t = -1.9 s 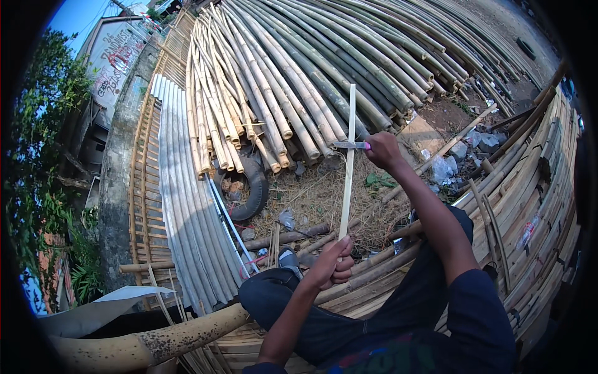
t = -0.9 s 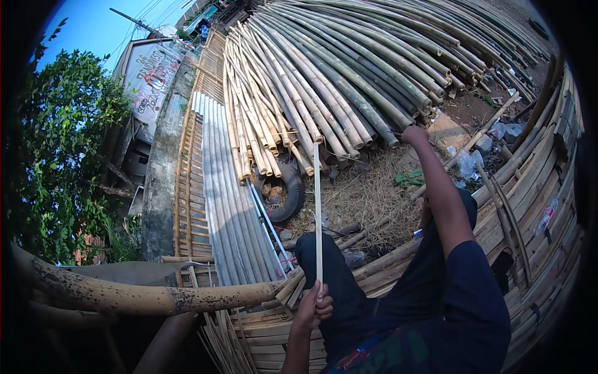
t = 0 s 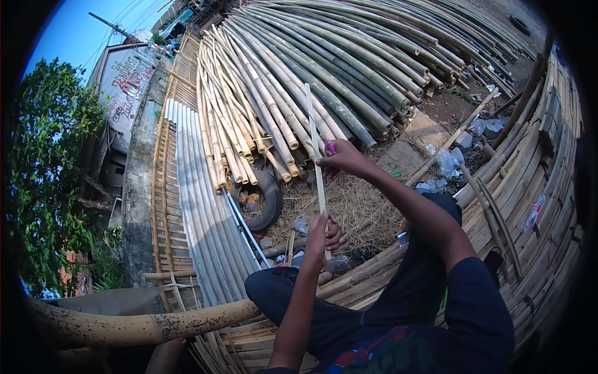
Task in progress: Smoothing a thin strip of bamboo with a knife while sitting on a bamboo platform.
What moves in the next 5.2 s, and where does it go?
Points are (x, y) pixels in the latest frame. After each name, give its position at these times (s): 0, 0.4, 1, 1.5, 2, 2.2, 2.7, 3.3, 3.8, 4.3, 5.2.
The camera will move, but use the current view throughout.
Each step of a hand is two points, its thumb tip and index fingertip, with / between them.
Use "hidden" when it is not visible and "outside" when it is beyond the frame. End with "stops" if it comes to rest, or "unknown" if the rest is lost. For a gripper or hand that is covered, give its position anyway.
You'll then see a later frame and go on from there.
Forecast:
thin bamboo strip: (319, 170) (331, 142) (326, 142) (332, 139) (332, 140) (336, 143) (336, 142) (335, 142) (335, 142) (344, 135) (320, 141)
knife with pink handle: (329, 145) (340, 136) (341, 137) (348, 128) (348, 123) (341, 137) (364, 111) (351, 125) (352, 120) (355, 118) (328, 178)
left hand: (325, 210)/(334, 219) (326, 192)/(331, 202) (328, 192)/(332, 202) (328, 190)/(333, 200) (328, 191)/(333, 202) (330, 193)/(334, 203) (330, 193)/(335, 203) (330, 192)/(334, 201) (331, 193)/(335, 202) (331, 187)/(336, 198) (331, 193)/(323, 202)
right hand: (319, 160)/(329, 156) (331, 147)/(335, 147) (327, 153)/(339, 148) (337, 142)/(348, 137) (345, 134)/(346, 121) (339, 144)/(339, 134) (356, 117)/(361, 116) (342, 138)/(352, 134) (348, 129)/(348, 124) (350, 119)/(351, 120) (334, 174)/(339, 174)

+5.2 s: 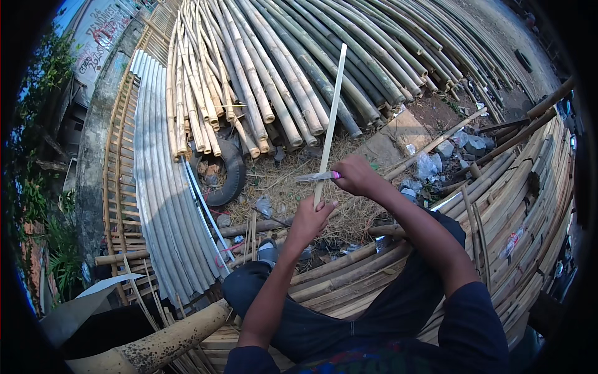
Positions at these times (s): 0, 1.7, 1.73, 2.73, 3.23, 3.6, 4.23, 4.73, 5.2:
thin bamboo strip: (331, 131) (329, 132) (330, 132) (339, 134) (343, 129) (338, 147) (331, 134) (333, 140) (326, 134)
knife with pink handle: (328, 176) (327, 172) (326, 175) (335, 162) (367, 123) (354, 129) (320, 183) (320, 176) (318, 177)
left hand: (335, 199)/(323, 208) (337, 204)/(323, 209) (334, 202)/(321, 207) (341, 210)/(325, 216) (344, 202)/(336, 211) (331, 193)/(336, 205) (325, 198)/(314, 204) (312, 197)/(304, 197) (313, 189)/(306, 192)
right hand: (336, 173)/(341, 174) (339, 162)/(346, 163) (334, 169)/(342, 170) (341, 159)/(346, 160) (357, 123)/(362, 134) (336, 136)/(340, 142) (328, 177)/(335, 178) stops

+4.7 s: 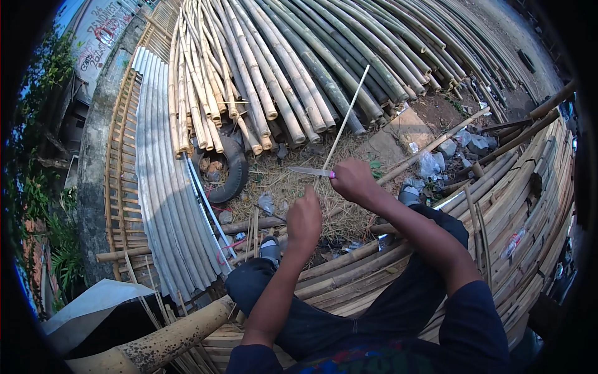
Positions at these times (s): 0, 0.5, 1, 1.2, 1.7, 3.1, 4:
thin bamboo strip: (337, 137) (330, 131) (329, 122) (333, 118) (349, 112) (365, 131) (328, 119)
knife with pink handle: (324, 173) (322, 175) (321, 177) (326, 168) (376, 113) (388, 110) (337, 145)
left hand: (315, 195)/(308, 195) (317, 186)/(309, 189) (314, 181)/(321, 184) (317, 180)/(322, 184) (333, 187)/(341, 191) (340, 198)/(342, 215) (315, 178)/(319, 199)
right hand: (333, 172)/(342, 174) (329, 172)/(339, 177) (328, 176)/(335, 179) (334, 164)/(342, 167) (365, 111)/(368, 129) (380, 110)/(384, 120) (334, 147)/(343, 152)

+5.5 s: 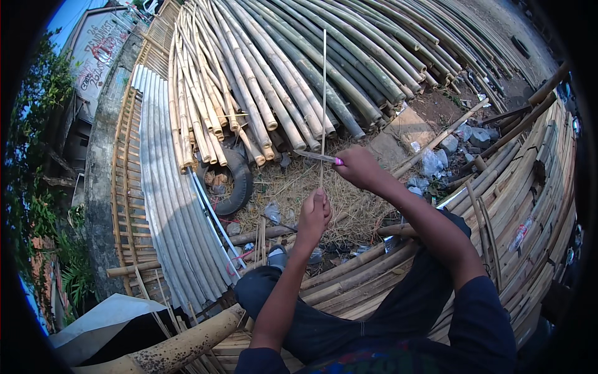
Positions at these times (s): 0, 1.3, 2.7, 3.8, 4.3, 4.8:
thin bamboo strip: (324, 123) (324, 136) (347, 148) (301, 216) (282, 228) (286, 233)
knife with pink handle: (331, 160) (345, 130) (365, 121) (316, 155) (349, 130) (324, 144)
left hand: (318, 186)/(323, 200) (315, 199)/(323, 217) (332, 206)/(327, 217) (292, 283)/(289, 294) (285, 295)/(288, 305) (296, 284)/(303, 297)
right hand: (333, 157)/(345, 160) (351, 132)/(357, 137) (367, 125)/(371, 130) (329, 157)/(337, 158) (353, 134)/(358, 136) (314, 150)/(324, 156)

